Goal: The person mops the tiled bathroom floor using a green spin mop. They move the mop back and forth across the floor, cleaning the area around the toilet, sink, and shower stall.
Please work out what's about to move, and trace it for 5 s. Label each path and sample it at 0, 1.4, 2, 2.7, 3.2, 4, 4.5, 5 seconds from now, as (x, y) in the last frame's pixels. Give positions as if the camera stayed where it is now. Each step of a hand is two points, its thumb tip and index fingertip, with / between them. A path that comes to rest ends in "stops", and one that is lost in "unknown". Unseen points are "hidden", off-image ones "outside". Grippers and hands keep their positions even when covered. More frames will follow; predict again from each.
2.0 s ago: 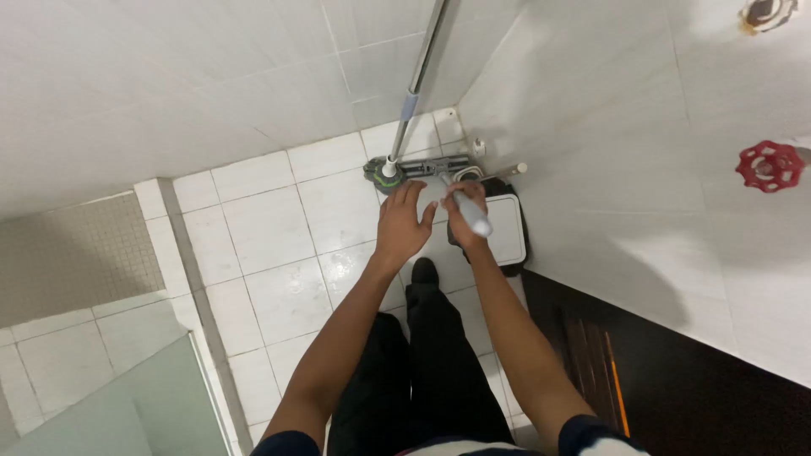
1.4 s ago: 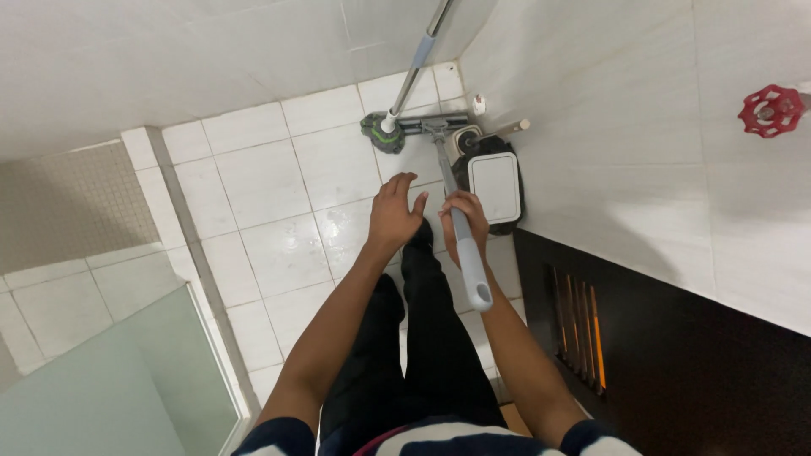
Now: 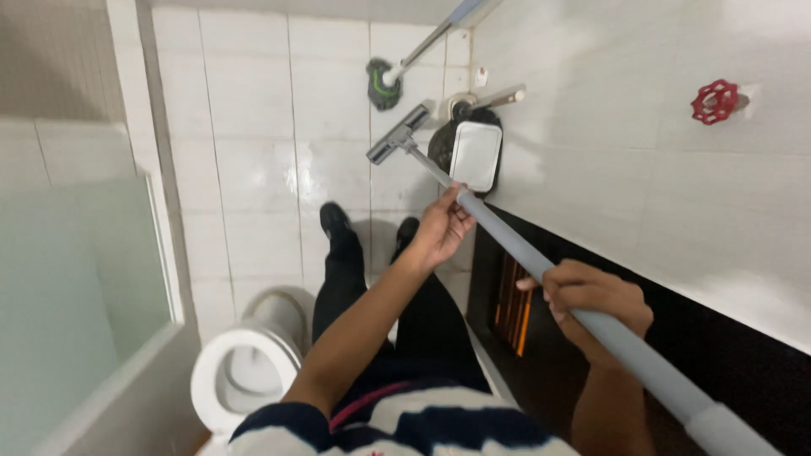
gray sponge mop: (466, 199) (344, 192) (328, 191) (320, 206) (371, 265) (335, 222) (294, 180) (340, 224)
left hand: (456, 184)/(465, 188) (343, 180)/(347, 177) (333, 184)/(342, 182) (325, 193)/(324, 193) (377, 262)/(375, 260) (336, 212)/(336, 212) (290, 167)/(290, 169) (339, 213)/(340, 214)
right hand: (550, 309)/(551, 312) (334, 199)/(340, 195) (323, 202)/(327, 198) (316, 224)/(325, 216) (376, 282)/(385, 274) (336, 238)/(346, 227) (283, 192)/(294, 184) (334, 236)/(349, 228)

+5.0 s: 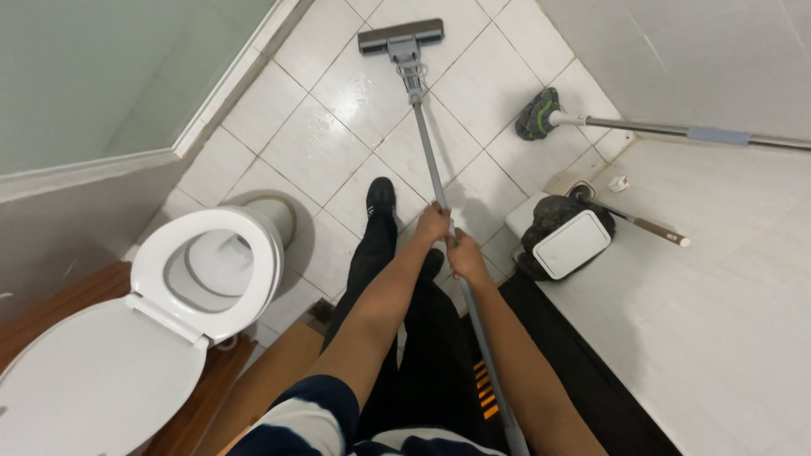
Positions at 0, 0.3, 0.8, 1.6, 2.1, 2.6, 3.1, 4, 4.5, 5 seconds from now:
gray sponge mop: (446, 222) (462, 283) (473, 279) (417, 166) (444, 170) (515, 242) (500, 227) (371, 177) (421, 205) (487, 256)
left hand: (450, 210)/(442, 208) (464, 274)/(457, 269) (476, 274)/(467, 269) (418, 155)/(415, 160) (441, 159)/(434, 161) (517, 235)/(506, 235) (494, 219)/(484, 215) (368, 160)/(367, 165) (415, 193)/(408, 194) (484, 249)/(475, 246)
right hand: (447, 234)/(454, 235) (464, 303)/(471, 298) (480, 301)/(485, 291) (418, 180)/(428, 170) (447, 182)/(455, 173) (530, 263)/(532, 251) (511, 246)/(511, 235) (359, 200)/(361, 174) (424, 223)/(418, 204) (491, 275)/(487, 256)

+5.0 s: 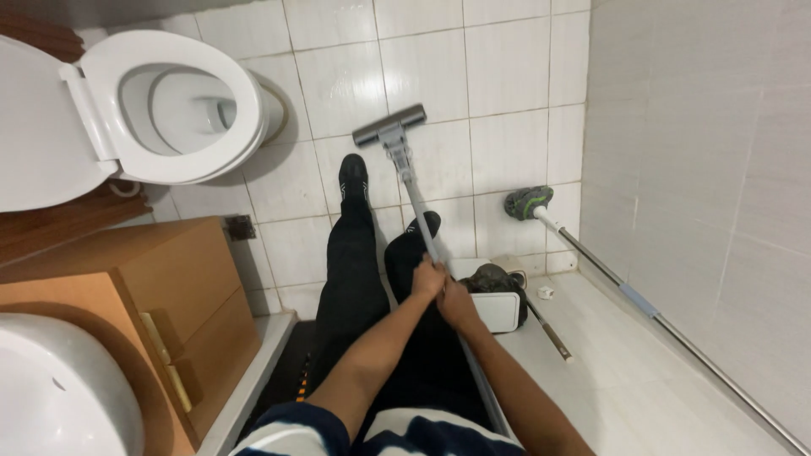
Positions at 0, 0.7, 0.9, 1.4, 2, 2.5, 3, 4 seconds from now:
gray sponge mop: (437, 269) (422, 227) (416, 218) (394, 149) (411, 191) (432, 238) (418, 212) (397, 189)
left hand: (438, 262)/(430, 256) (426, 221)/(429, 230) (418, 215)/(422, 223) (393, 142)/(397, 148) (402, 152)/(399, 155) (418, 203)/(419, 207) (412, 186)/(413, 196) (395, 161)/(397, 172)
right hand: (434, 283)/(439, 267) (418, 236)/(425, 216) (412, 224)/(420, 203) (387, 153)/(393, 130) (414, 235)/(426, 233) (431, 230)/(434, 234) (416, 213)/(412, 231) (393, 201)/(399, 185)

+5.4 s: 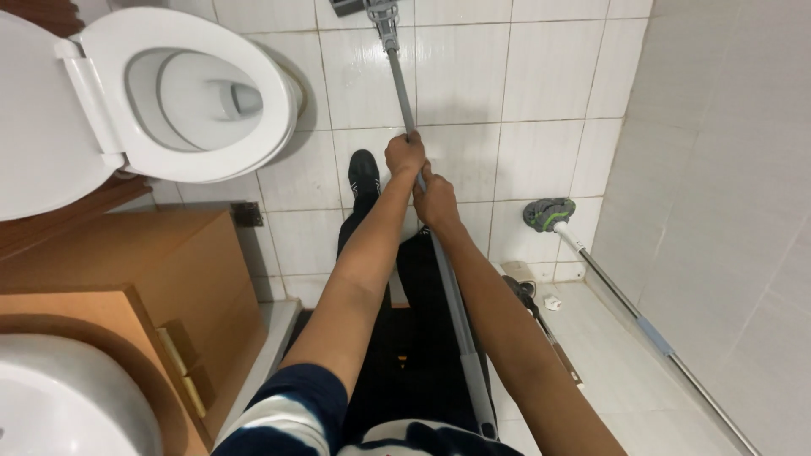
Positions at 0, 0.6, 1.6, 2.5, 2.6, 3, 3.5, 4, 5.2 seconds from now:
gray sponge mop: (421, 180) (429, 255) (501, 226) (561, 245) (563, 252) (585, 304) (625, 347) (635, 381) (649, 374)
green spin mop with steel handle: (654, 336) (654, 336) (654, 336) (654, 336) (654, 336) (654, 336) (654, 336) (654, 336) (694, 345)
left hand: (416, 135)/(418, 144) (422, 218)/(422, 225) (492, 210)/(491, 222) (546, 218)/(547, 231) (546, 224)/(546, 236) (575, 271)/(566, 276) (622, 329)/(611, 324) (632, 356)/(624, 348) (740, 394)/(754, 388)
right hand: (413, 183)/(423, 165) (425, 267)/(430, 244) (516, 262)/(521, 259) (588, 243)/(592, 247) (597, 250)/(599, 255) (614, 308)/(615, 311) (632, 342)/(632, 340) (643, 377)/(650, 376) (653, 370)/(646, 371)

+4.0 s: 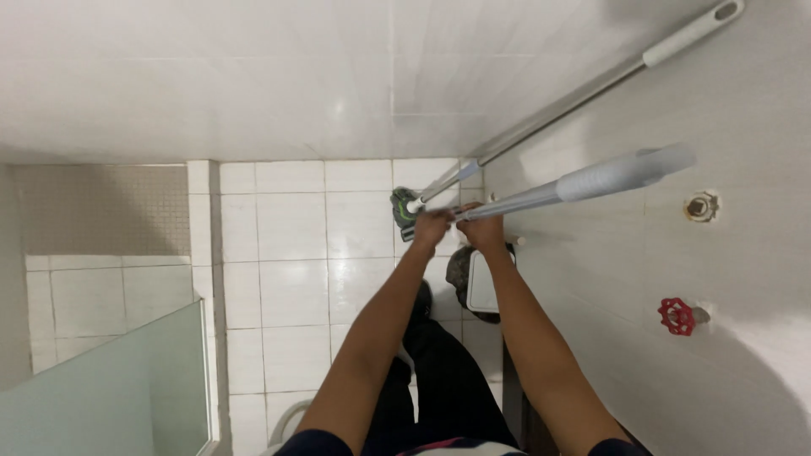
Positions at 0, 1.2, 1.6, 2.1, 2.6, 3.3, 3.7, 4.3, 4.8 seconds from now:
gray sponge mop: (475, 213) (498, 171) (479, 167) (429, 172) stops
green spin mop with steel handle: (468, 171) (437, 159) (391, 198) (338, 261) (253, 321) (191, 415) (200, 400) (183, 367) (247, 398)
left hand: (452, 214)/(451, 214) (454, 147)/(450, 132) (389, 202)/(390, 185) (333, 277)/(334, 257) (260, 340)/(247, 330) (207, 404)/(189, 396) (199, 357)/(211, 364) (138, 313)/(144, 308) (203, 366)/(207, 360)
right hand: (458, 219)/(459, 210) (489, 168)/(498, 168) (468, 172)/(499, 171) (378, 185)/(402, 166) (248, 340)/(262, 333) (189, 419)/(198, 407) (167, 383)/(178, 371) (92, 338)/(109, 325) (173, 391)/(186, 378)

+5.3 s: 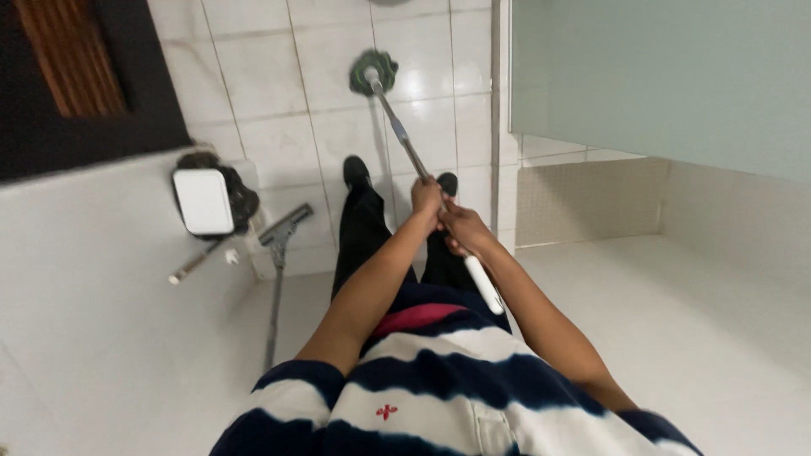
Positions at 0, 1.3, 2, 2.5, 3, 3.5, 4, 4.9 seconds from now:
green spin mop with steel handle: (399, 130) (222, 53) (301, 89) (190, 63) (194, 57) (312, 67) (287, 127) (150, 32)
left hand: (434, 178)/(438, 181) (289, 92)/(294, 97) (358, 124)/(360, 124) (254, 92)/(260, 97) (257, 90)/(259, 94) (367, 113)/(364, 111) (348, 163)/(349, 160) (226, 76)/(226, 74)
right hand: (441, 214)/(440, 207) (283, 119)/(297, 114) (363, 156)/(374, 150) (258, 121)/(270, 115) (259, 118)/(275, 113) (366, 146)/(381, 140) (348, 195)/(360, 187) (206, 95)/(227, 94)

